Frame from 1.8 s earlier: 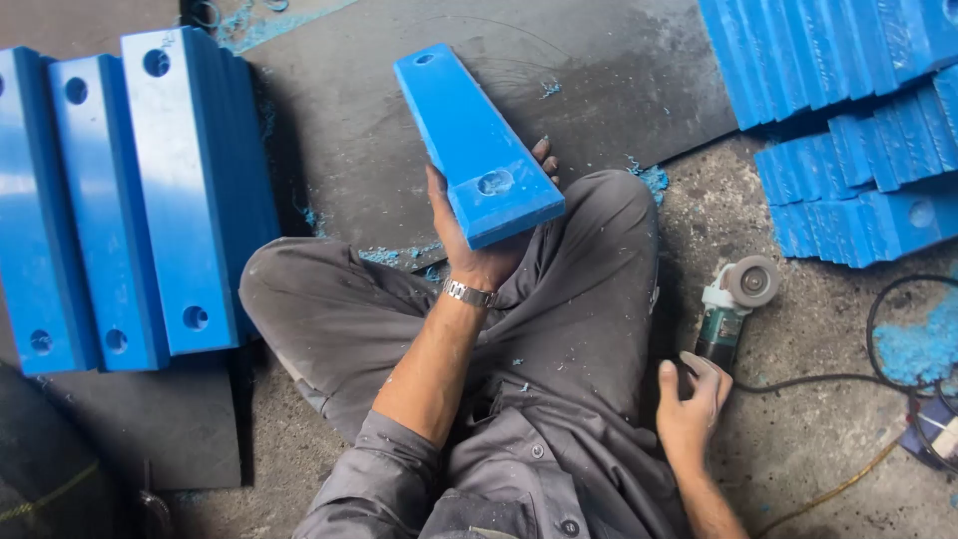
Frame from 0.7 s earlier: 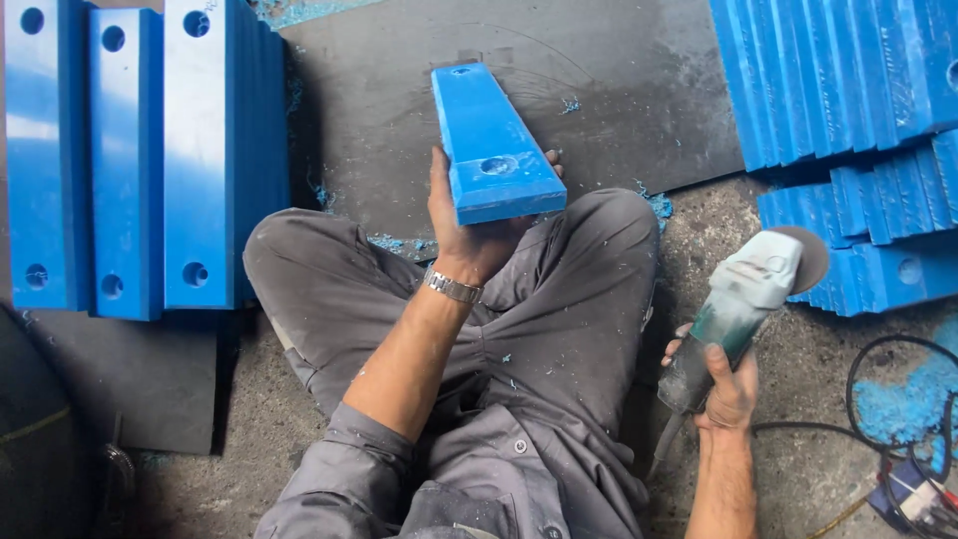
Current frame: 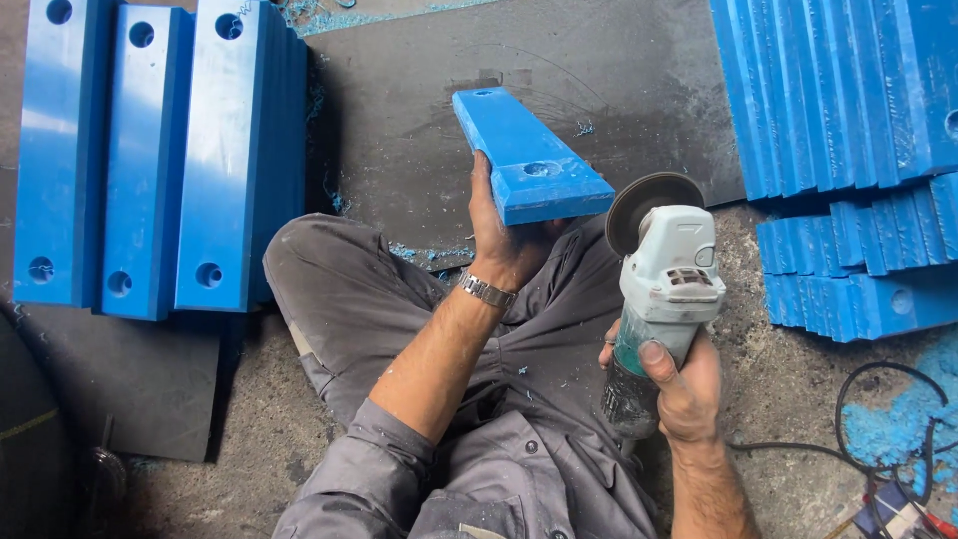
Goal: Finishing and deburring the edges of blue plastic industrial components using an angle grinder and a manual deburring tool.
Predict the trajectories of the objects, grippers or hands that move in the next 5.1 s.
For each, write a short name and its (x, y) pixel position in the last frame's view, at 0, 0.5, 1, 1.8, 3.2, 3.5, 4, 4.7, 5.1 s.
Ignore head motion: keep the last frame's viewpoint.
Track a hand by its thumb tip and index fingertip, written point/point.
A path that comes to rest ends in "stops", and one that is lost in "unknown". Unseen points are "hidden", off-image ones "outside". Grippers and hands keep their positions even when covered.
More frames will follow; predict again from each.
blue plastic bar with two holes: (521, 144) (521, 145) (516, 146) (522, 149) (485, 182) (535, 141) (539, 168) (512, 129) (495, 142)
white and teal angle grinder: (659, 311) (655, 303) (608, 302) (655, 302) (662, 299) (664, 287) (672, 268) (647, 247) (661, 173)
left hand: (470, 153)/(544, 149) (473, 158)/(543, 155) (474, 154)/(543, 146) (476, 161)/(548, 161) (470, 187)/(462, 211) (521, 150)/(534, 177) (508, 185)/(539, 211) (453, 181)/(478, 131) (443, 162)/(448, 143)
right hand: (649, 350)/(628, 315) (643, 343)/(628, 307) (588, 347)/(590, 311) (639, 342)/(624, 312) (664, 313)/(641, 297) (664, 297)/(641, 288) (677, 266)/(655, 260) (630, 247)/(630, 243) (627, 175)/(660, 156)

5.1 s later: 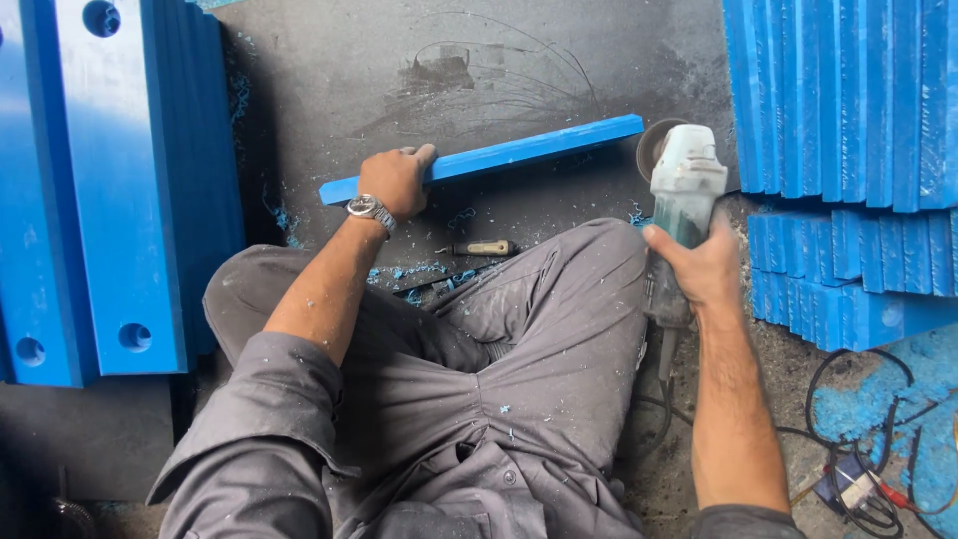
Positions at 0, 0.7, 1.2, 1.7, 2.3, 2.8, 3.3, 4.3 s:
blue plastic bar with two holes: (484, 160) (481, 160) (480, 160) (479, 161) (472, 160) (526, 150) (530, 151) (533, 139)
white and teal angle grinder: (681, 219) (668, 183) (570, 190) (556, 197) (707, 183) (635, 194) (632, 187) (450, 223)
left hand: (421, 185)/(425, 163) (414, 180)/(409, 165) (411, 181)/(409, 164) (412, 183)/(411, 162) (394, 183)/(397, 163) (410, 191)/(404, 170) (411, 190)/(403, 177) (397, 202)/(397, 171)
right hand: (648, 232)/(684, 203) (638, 198)/(674, 173) (550, 217)/(586, 174) (533, 222)/(569, 179) (675, 187)/(706, 170) (607, 212)/(637, 186) (605, 202)/(639, 178) (431, 253)/(456, 198)

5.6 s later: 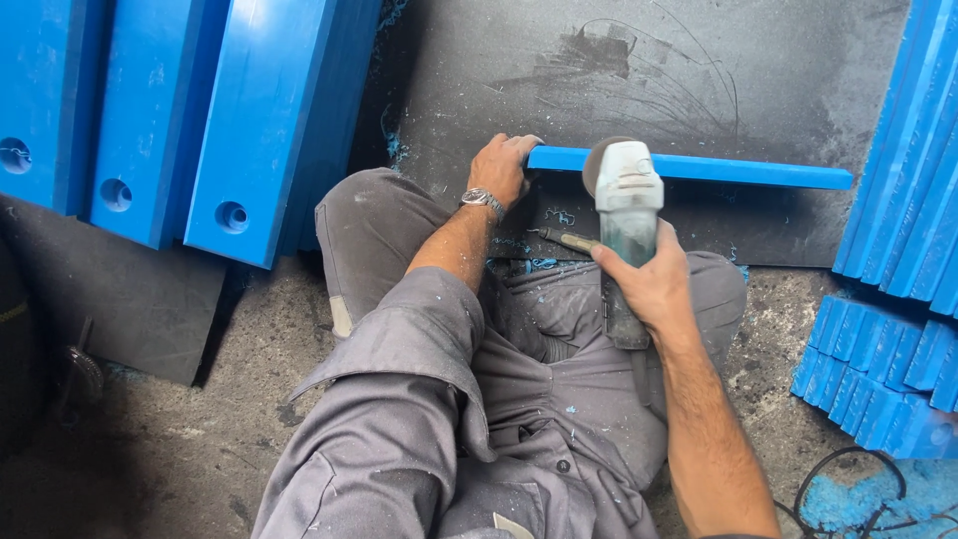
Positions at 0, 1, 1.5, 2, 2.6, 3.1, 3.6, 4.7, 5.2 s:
blue plastic bar with two holes: (686, 169) (679, 189) (665, 185) (581, 171) (583, 173) (578, 174) (761, 134) (757, 313) (755, 314)
white and teal angle grinder: (627, 235) (759, 265) (750, 294) (660, 266) (739, 269) (817, 381) (809, 436) (796, 475) (790, 473)
left hand: (528, 175)/(539, 146) (527, 173)/(545, 152) (529, 185)/(550, 158) (517, 165)/(526, 153) (518, 172)/(534, 153) (615, 181)/(632, 169) (765, 152)/(801, 119) (719, 340)/(778, 343) (714, 338)/(779, 340)
right hand: (596, 250)/(636, 220) (739, 264)/(749, 254) (730, 298)/(741, 280) (641, 278)/(664, 251) (720, 271)/(735, 259) (817, 391)/(804, 362) (798, 451)/(789, 408) (746, 482)/(813, 448) (736, 479)/(806, 446)

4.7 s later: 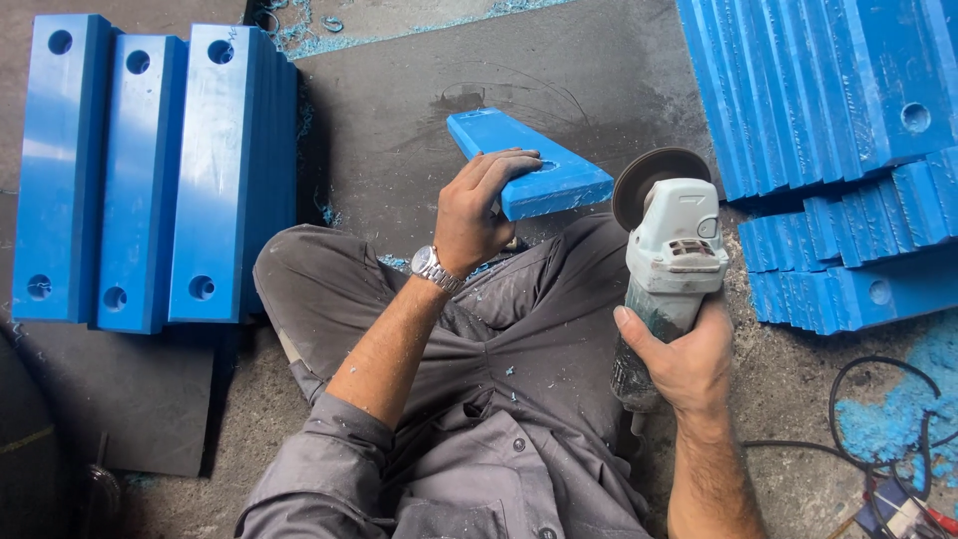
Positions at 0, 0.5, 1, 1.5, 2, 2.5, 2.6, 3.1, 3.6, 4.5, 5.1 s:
blue plastic bar with two holes: (516, 153) (516, 154) (515, 154) (518, 154) (518, 155) (518, 155) (518, 153) (520, 158) (521, 162) (532, 164) (557, 74)
white and teal angle grinder: (663, 292) (657, 292) (633, 293) (609, 304) (596, 308) (590, 304) (594, 302) (654, 322) (692, 331) (694, 350) (734, 341)
left hand: (523, 197)/(534, 162) (518, 196)/(534, 160) (525, 197)/(536, 163) (519, 200)/(541, 163) (536, 199)/(541, 159) (546, 206)/(542, 163) (542, 203)/(542, 165) (538, 207)/(543, 171) (537, 219)/(543, 177) (550, 232)/(558, 192) (583, 62)/(597, 23)
right hand: (621, 315)/(671, 266) (612, 316)/(663, 266) (590, 323)/(643, 266) (571, 335)/(623, 275) (560, 340)/(611, 282) (554, 340)/(604, 279) (557, 337)/(609, 277) (613, 350)/(652, 302) (653, 352)/(685, 312) (662, 366)/(689, 329) (709, 343)/(721, 322)

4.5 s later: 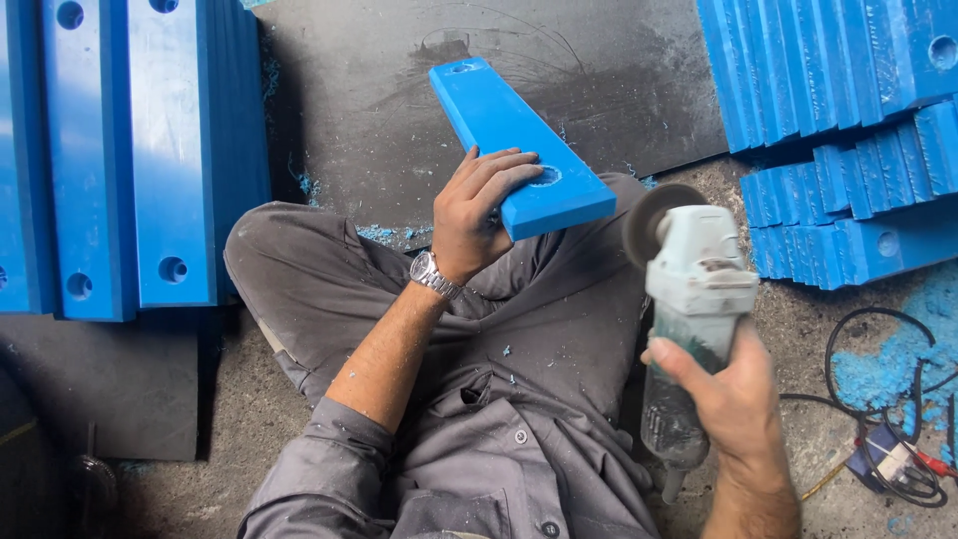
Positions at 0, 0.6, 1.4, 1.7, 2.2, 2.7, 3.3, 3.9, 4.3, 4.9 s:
blue plastic bar with two holes: (507, 136) (527, 29) (497, 99) (498, 103) (502, 111) (498, 113) (497, 108) (478, 107) (474, 105) (482, 94)
white and teal angle grinder: (692, 325) (732, 309) (706, 209) (687, 145) (667, 103) (632, 114) (653, 109) (546, 138) (489, 138) (467, 150)
left hand: (533, 210)/(538, 166) (556, 12)/outside (398, 130)/(369, 105) (389, 145)/(377, 118) (386, 154)/(381, 131) (384, 156)/(382, 132) (384, 153)/(382, 133) (377, 150)/(373, 129) (362, 150)/(363, 133) (380, 159)/(369, 134)
right hand: (659, 346)/(685, 302) (707, 314)/(719, 289) (681, 213)/(701, 192) (658, 153)/(692, 139) (641, 111)/(671, 99) (605, 128)/(643, 112) (627, 117)/(668, 107) (521, 150)/(561, 130) (465, 156)/(501, 125) (443, 166)/(478, 137)

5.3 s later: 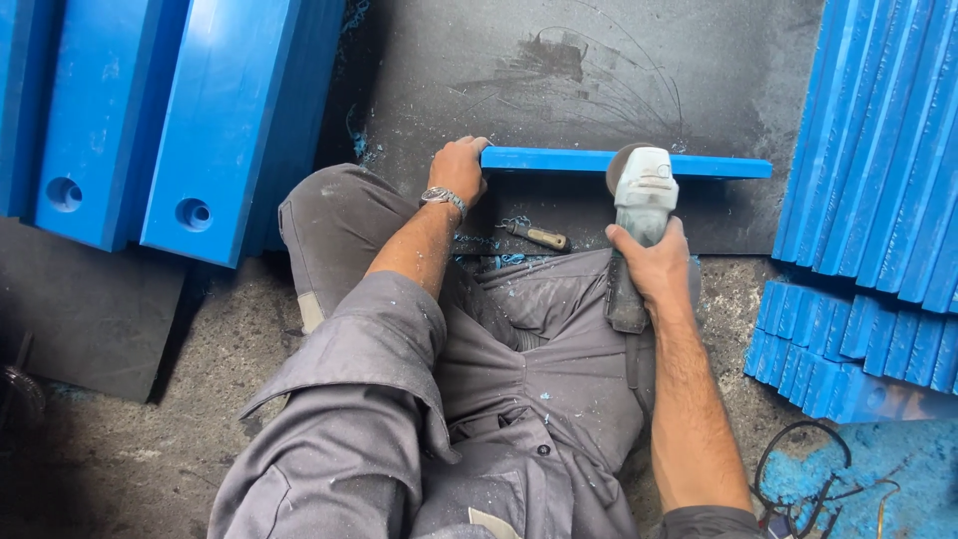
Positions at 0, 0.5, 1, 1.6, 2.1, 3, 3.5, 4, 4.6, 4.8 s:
blue plastic bar with two holes: (623, 163) (628, 160) (629, 159) (631, 158) (633, 170) (540, 165) (546, 166) (546, 159) (583, 139) (680, 157)
white and teal angle grinder: (639, 229) (588, 217) (550, 217) (533, 212) (718, 240) (596, 246) (702, 243) (739, 376) (675, 397) (675, 395)
left hand: (477, 166)/(488, 148) (482, 167)/(492, 143) (480, 166)/(494, 139) (474, 166)/(492, 140) (497, 171)/(502, 145) (477, 163)/(486, 151) (481, 165)/(493, 152) (538, 173)/(535, 149) (635, 158)/(647, 133) (692, 177)/(714, 144)
right hand: (610, 230)/(648, 219) (560, 225)/(600, 206) (522, 231)/(560, 204) (509, 222)/(535, 205) (708, 224)/(710, 228) (578, 252)/(597, 246) (691, 234)/(691, 232) (734, 395)/(731, 361) (654, 402)/(695, 395) (655, 402)/(691, 389)

